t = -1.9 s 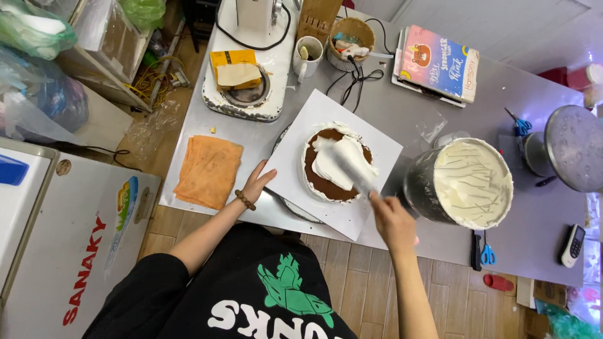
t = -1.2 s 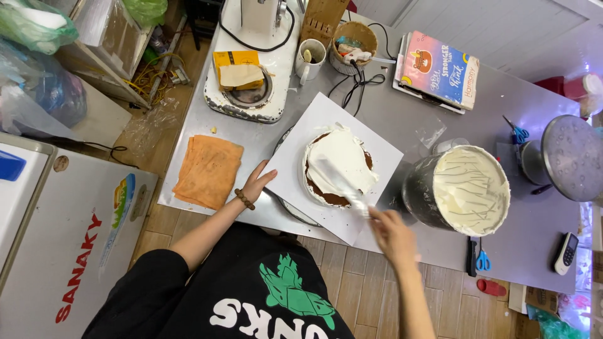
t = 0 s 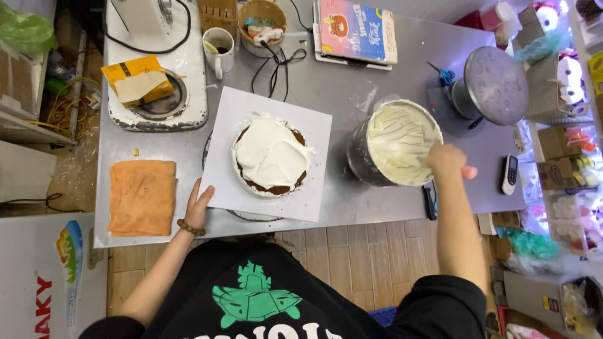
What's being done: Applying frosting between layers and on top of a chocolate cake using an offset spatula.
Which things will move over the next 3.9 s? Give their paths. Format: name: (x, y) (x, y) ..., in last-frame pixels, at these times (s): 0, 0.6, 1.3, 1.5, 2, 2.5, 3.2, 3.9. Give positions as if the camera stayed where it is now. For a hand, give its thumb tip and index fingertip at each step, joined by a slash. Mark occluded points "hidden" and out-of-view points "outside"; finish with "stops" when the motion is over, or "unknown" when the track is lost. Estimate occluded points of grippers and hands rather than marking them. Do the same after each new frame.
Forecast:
offset spatula with pink handle: (429, 162) (434, 160) (329, 178) (295, 187) (324, 184) (321, 184) (298, 163) (299, 191)
frosted chocolate cake on square white board: (270, 155) (270, 155) (270, 155) (270, 155) (270, 155) (270, 155) (270, 155) (271, 169)
round metal cake turntable with white worn top: (253, 215) (253, 215) (253, 215) (253, 215) (253, 215) (253, 215) (253, 215) (214, 165)
left hand: (210, 186)/(213, 177) (211, 188)/(208, 178) (212, 188)/(210, 176) (212, 188)/(211, 176) (211, 189)/(207, 177) (211, 188)/(204, 177) (207, 188)/(204, 176) (163, 182)/(210, 180)
right hand: (432, 158)/(437, 154) (448, 176)/(442, 179) (339, 206)/(334, 191) (313, 208)/(310, 194) (333, 208)/(332, 196) (335, 204)/(331, 195) (313, 181)/(312, 170) (317, 206)/(313, 197)

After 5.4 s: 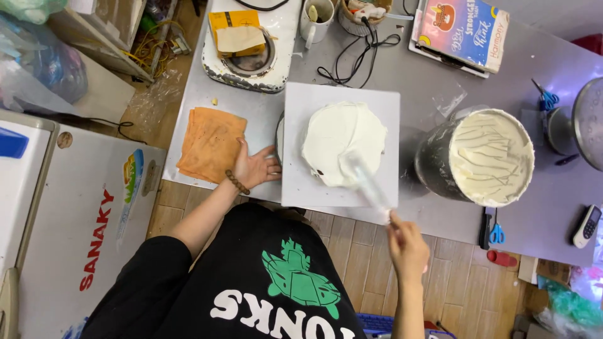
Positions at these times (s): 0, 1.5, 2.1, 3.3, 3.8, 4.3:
offset spatula with pink handle: (380, 202) (369, 194) (369, 189) (480, 194) (554, 264) (583, 187)
frosted chocolate cake on square white board: (342, 144) (341, 145) (338, 133) (333, 124) stops
round metal cake turntable with white worn top: (281, 141) (294, 104) (388, 159) (325, 190) stops
left hand: (236, 136)/(281, 145) (249, 130)/(292, 136) (260, 144)/(298, 158) (251, 153)/(301, 164) (272, 136)/(276, 129) (267, 143)/(272, 134)
right hand: (381, 229)/(381, 219) (377, 217)/(381, 209) (376, 212)/(380, 202) (457, 213)/(471, 202) (559, 296)/(563, 272) (593, 197)/(595, 209)

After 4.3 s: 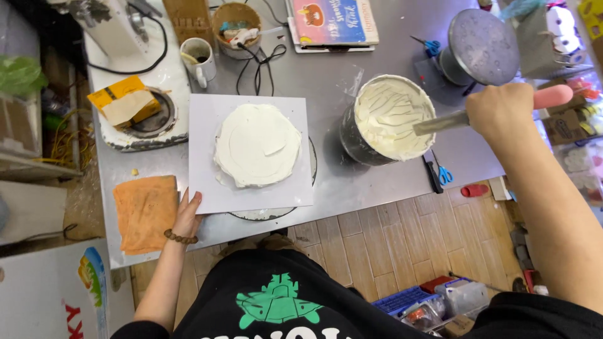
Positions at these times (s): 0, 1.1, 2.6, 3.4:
offset spatula with pink handle: (471, 117) (421, 140) (281, 184) (291, 161)
left hand: (198, 192)/(202, 181) (192, 195)/(196, 183) (216, 206)/(205, 186) (210, 210)/(202, 192)
right hand: (481, 122)/(488, 131) (423, 140)/(427, 142) (302, 199)/(294, 189) (304, 184)/(301, 170)

